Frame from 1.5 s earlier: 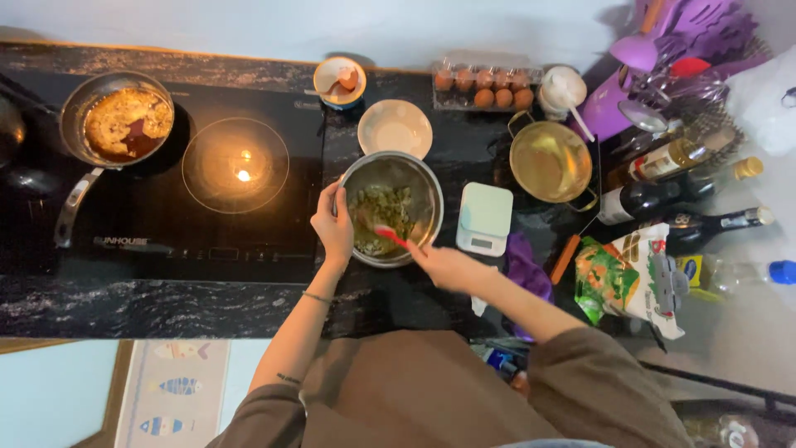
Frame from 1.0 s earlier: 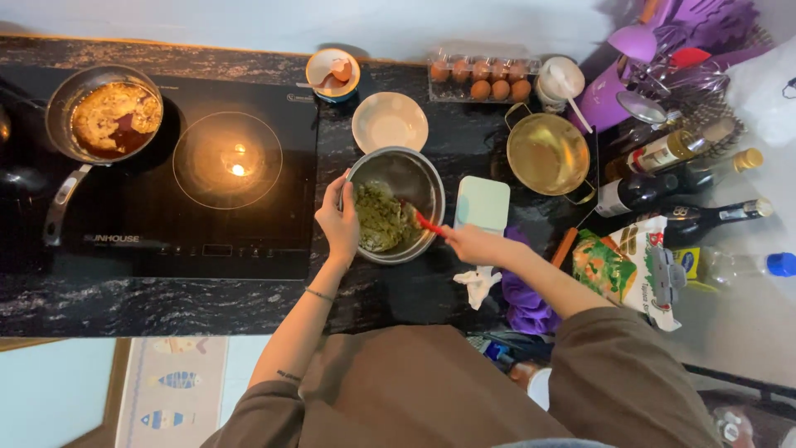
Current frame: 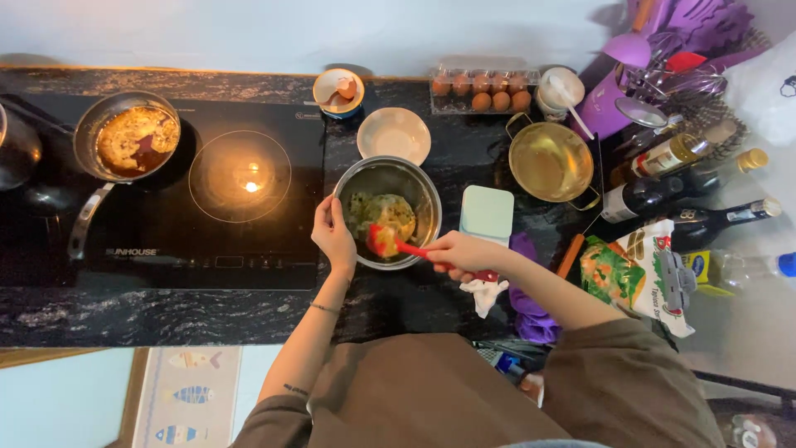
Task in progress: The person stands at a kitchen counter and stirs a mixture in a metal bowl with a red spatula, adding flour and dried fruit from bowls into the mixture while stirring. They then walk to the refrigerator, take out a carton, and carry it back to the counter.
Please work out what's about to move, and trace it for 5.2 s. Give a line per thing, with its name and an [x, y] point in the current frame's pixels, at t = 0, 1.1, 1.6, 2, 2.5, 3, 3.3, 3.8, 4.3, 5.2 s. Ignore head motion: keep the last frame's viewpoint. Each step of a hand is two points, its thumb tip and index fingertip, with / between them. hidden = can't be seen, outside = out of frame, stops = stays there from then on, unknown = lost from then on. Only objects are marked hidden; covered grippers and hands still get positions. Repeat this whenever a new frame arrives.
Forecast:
red spatula: [420, 253] [422, 213] [408, 232] [395, 247] [433, 239] [410, 275] [407, 254] [431, 264] [437, 237] [439, 222]
left hand: [334, 201]/[334, 195] [342, 197]/[342, 189] [341, 199]/[341, 192] [345, 198]/[346, 189] [349, 199]/[348, 188] [340, 201]/[340, 189] [330, 204]/[332, 197] [339, 200]/[341, 192] [351, 199]/[351, 190] [351, 199]/[352, 192]
right hand: [430, 252]/[419, 253] [437, 237]/[428, 222] [439, 258]/[415, 232] [419, 268]/[402, 243] [452, 248]/[447, 241] [412, 271]/[398, 271] [418, 252]/[397, 252] [443, 262]/[427, 265] [455, 253]/[453, 258] [463, 256]/[452, 224]

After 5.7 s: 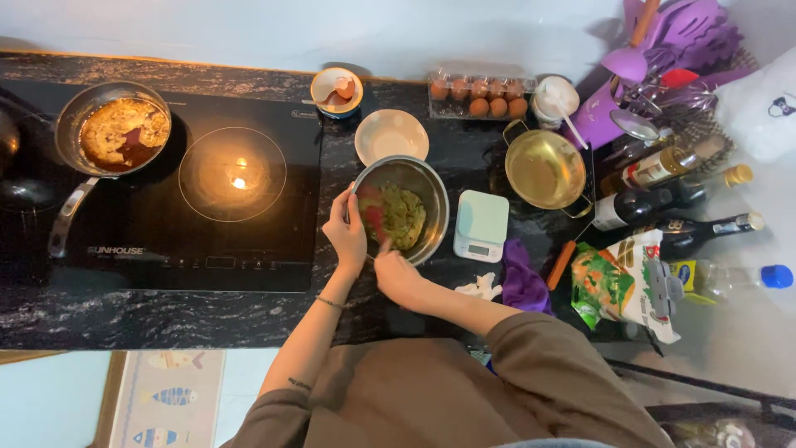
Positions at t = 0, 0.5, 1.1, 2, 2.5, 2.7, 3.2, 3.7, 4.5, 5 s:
red spatula: [379, 236] [428, 222] [398, 235] [420, 234] [427, 220] [454, 227] [417, 229] [393, 245] [406, 268] [426, 257]
left hand: [352, 197]/[351, 186] [347, 197]/[347, 188] [356, 197]/[352, 184] [358, 199]/[356, 187] [357, 199]/[354, 189] [354, 199]/[352, 189] [348, 202]/[348, 195] [339, 198]/[339, 191] [333, 203]/[334, 196] [331, 201]/[332, 195]
right hand: [389, 267]/[392, 239] [449, 241]/[452, 238] [400, 259]/[402, 268] [429, 275]/[429, 252] [436, 242]/[435, 240] [464, 241]/[465, 241] [435, 261]/[435, 245] [430, 277]/[414, 250] [416, 265]/[405, 275] [442, 259]/[426, 266]

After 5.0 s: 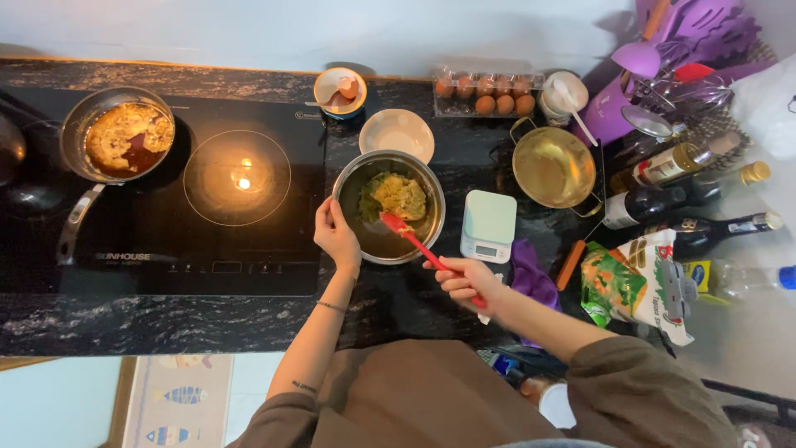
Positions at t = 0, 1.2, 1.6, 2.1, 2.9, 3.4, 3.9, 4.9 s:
stainless steel mixing bowl: [388, 207] [394, 213] [390, 208] [394, 207] [363, 197] [374, 167] [372, 169] hidden
red spatula: [430, 256] [413, 211] [418, 217] [445, 192] [412, 190] [412, 190] [412, 190] hidden
pale green kitchen scale: [489, 225] [489, 225] [489, 225] [489, 225] [423, 221] [385, 223] [382, 224] hidden
left hand: [333, 202]/[334, 197] [339, 201]/[340, 195] [335, 201]/[335, 196] [348, 201]/[347, 198] [313, 210]/[319, 204] [334, 182]/[336, 183] [332, 185]/[332, 189] outside
right hand: [446, 258]/[430, 265] [441, 249]/[431, 225] [444, 238]/[445, 232] [457, 166]/[454, 153] [421, 227]/[438, 203] [398, 222]/[407, 205] [395, 224]/[400, 205] [178, 224]/[187, 230]

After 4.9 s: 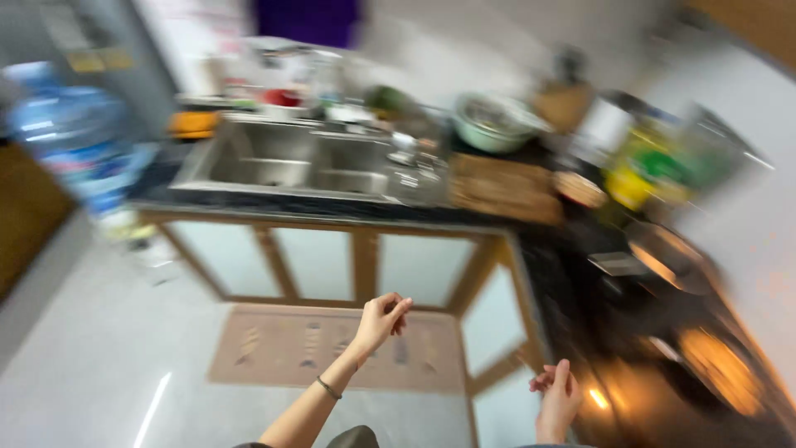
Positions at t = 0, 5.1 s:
left hand: [409, 300]/[406, 306] outside
right hand: [556, 365]/[546, 366] outside

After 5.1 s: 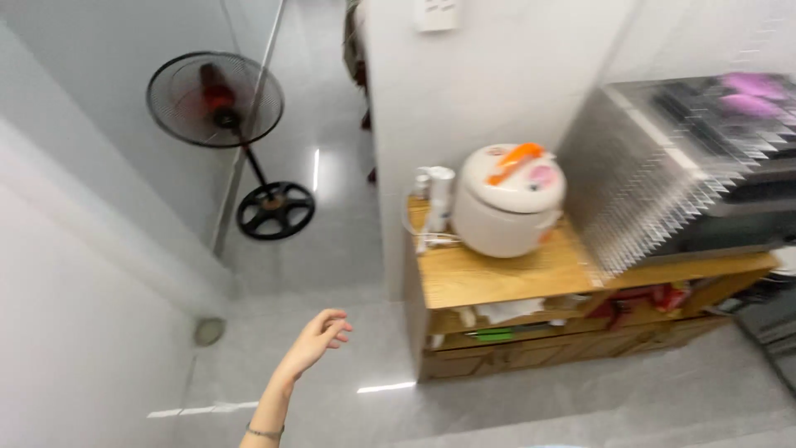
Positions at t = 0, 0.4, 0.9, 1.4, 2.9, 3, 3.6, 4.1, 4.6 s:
glass refrigerator door: hidden hidden hidden hidden outside outside outside outside [495, 69]
left hand: [340, 326]/[346, 320] [236, 205]/[226, 198] [283, 16]/[272, 2] [252, 60]/[241, 51] outside/[255, 1] outside outside outside [381, 24]/[384, 28]
right hand: [491, 412]/[490, 402] [307, 164]/[304, 157] [337, 22]/[342, 30] [392, 55]/[393, 59] [348, 28]/[355, 29] [355, 23]/[363, 24] [395, 8]/[396, 8] [422, 15]/[423, 13] [472, 34]/[476, 47]

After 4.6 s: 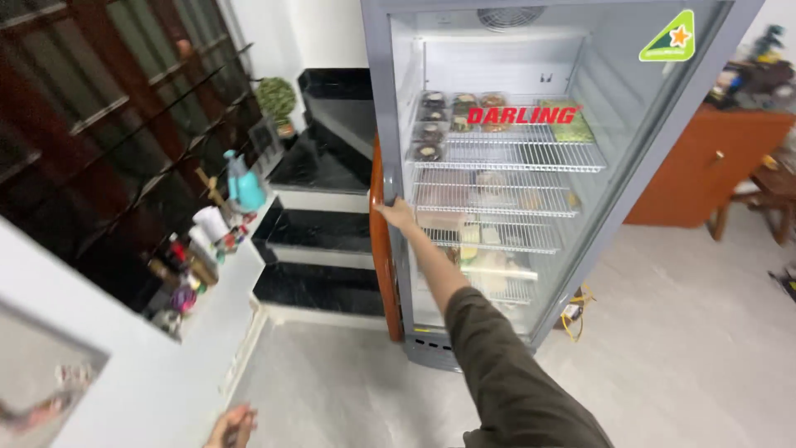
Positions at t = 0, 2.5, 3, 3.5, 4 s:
glass refrigerator door: [510, 180] hidden hidden outside outside
small yellowish carton: hidden [573, 273] [600, 293] [544, 385] [465, 404]
left hand: [253, 405]/[257, 395] [586, 279]/[606, 270] [586, 319]/[606, 327] [547, 393]/[560, 387] [457, 409]/[484, 412]

